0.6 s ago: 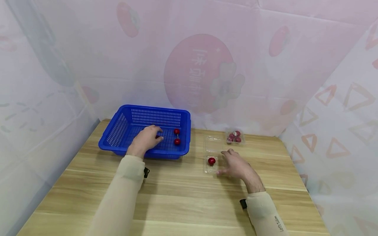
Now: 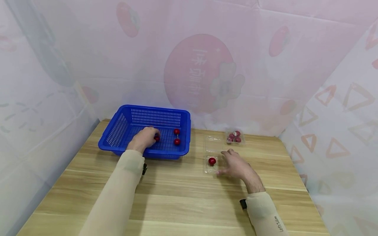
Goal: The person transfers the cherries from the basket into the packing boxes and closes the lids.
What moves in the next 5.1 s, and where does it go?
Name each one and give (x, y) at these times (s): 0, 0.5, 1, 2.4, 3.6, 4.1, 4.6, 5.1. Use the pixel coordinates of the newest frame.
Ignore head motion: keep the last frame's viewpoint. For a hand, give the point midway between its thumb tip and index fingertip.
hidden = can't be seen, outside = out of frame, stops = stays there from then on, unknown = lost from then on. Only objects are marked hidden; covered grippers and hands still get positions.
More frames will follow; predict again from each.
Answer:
red cherry: (157, 139) (158, 138) (165, 137) (190, 143) (211, 164) (213, 165) stops
left hand: (153, 138) (154, 139) (162, 138) (188, 145) (207, 165) (209, 169) (207, 158) (196, 145)

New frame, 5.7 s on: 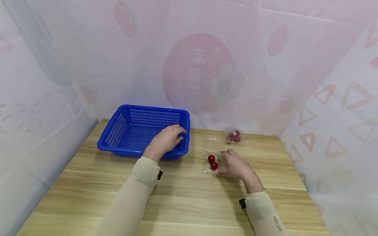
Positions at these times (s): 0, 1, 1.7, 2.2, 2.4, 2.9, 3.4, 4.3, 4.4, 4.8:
red cherry: hidden (177, 142) (176, 142) (176, 140) (177, 139) (180, 137) (186, 138) (204, 151) (207, 154) (213, 159)
left hand: (180, 136) (173, 142) (171, 145) (174, 141) (175, 141) (178, 138) (184, 139) (201, 153) (203, 155) (209, 159)

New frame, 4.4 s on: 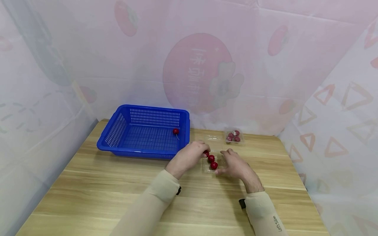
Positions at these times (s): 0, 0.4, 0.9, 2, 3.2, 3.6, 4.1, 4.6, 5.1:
red cherry: (207, 154) (213, 159) hidden (210, 167) stops
left hand: (203, 154) (209, 159) (215, 160) (212, 151) (178, 128) (176, 132) (174, 134) (171, 139) (171, 137)

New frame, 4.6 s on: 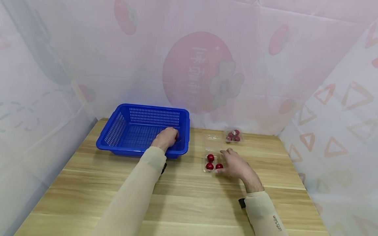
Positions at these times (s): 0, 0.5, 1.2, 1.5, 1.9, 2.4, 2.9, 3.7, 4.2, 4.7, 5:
red cherry: (177, 136) (176, 136) (180, 130) (184, 130) (195, 134) (205, 142) (211, 149) (217, 159) stops
left hand: (171, 138) (171, 137) (176, 129) (181, 130) (192, 134) (200, 143) (206, 148) (214, 155) (209, 160) (201, 170) (199, 171)

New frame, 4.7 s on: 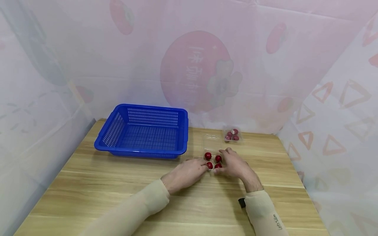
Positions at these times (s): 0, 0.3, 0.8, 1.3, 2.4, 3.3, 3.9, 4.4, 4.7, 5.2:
clear plastic clamshell box: (213, 153) (213, 153) (214, 155) (215, 154) (212, 153) (212, 160) stops
left hand: (200, 170) (198, 171) (199, 172) (201, 172) (197, 173) (198, 173) (196, 172) (191, 170) (191, 168) (196, 160)
right hand: (211, 160) (214, 155) (215, 157) (218, 143) (219, 140) (215, 147) (209, 154) (208, 157) stops

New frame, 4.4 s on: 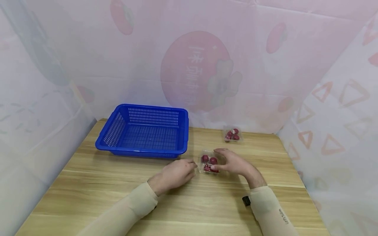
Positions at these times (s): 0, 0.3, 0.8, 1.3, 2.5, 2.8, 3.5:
red cherry: (207, 168) (207, 168) (207, 166) (207, 160) (206, 157) (206, 156) hidden
red cherry: (213, 161) (213, 161) (213, 159) (216, 155) (213, 153) (213, 153) hidden
left hand: (191, 170) (191, 168) (196, 160) (195, 157) (194, 156) (194, 155) (204, 164)

